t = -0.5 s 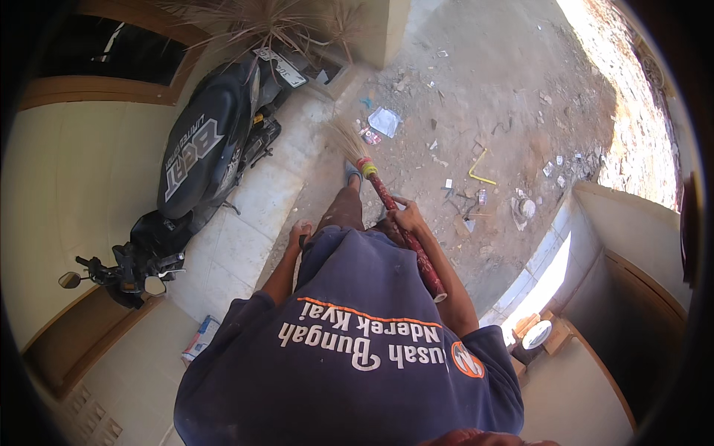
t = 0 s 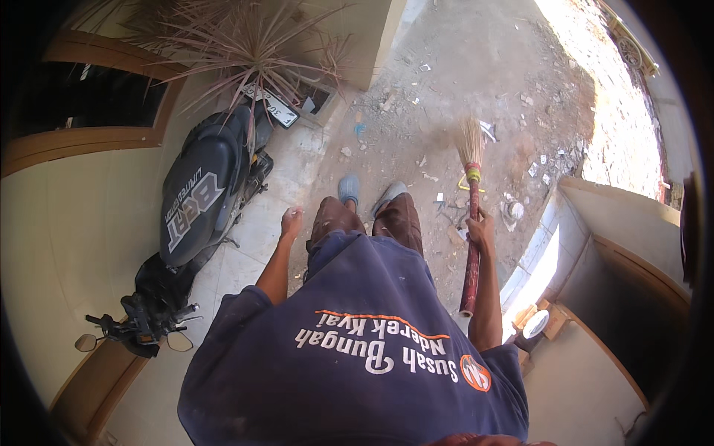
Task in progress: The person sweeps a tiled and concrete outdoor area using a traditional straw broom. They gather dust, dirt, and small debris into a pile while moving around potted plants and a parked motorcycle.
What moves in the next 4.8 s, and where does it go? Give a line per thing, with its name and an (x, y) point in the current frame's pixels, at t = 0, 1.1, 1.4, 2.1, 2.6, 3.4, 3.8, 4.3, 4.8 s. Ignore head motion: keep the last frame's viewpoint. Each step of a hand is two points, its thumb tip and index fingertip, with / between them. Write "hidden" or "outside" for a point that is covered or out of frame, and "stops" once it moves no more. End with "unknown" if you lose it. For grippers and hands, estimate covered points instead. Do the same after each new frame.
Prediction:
straw broom with red handle: (474, 206) (521, 186) (495, 212) (444, 184) (448, 222) (476, 204) (497, 171) (546, 168) (561, 151)
left hand: (301, 212)/(301, 210) (387, 124)/(385, 123) (422, 102)/(417, 102) (501, 86)/(497, 86) (504, 114)/(500, 115) (496, 92)/(491, 91) (510, 91)/(506, 91) (524, 70)/(520, 71) (507, 59)/(501, 59)
right hand: (469, 221)/(476, 206) (514, 197)/(520, 194) (474, 228)/(478, 231) (435, 172)/(432, 182) (445, 210)/(437, 221) (460, 195)/(454, 203) (495, 165)/(488, 168) (543, 160)/(538, 166) (561, 148)/(557, 158)

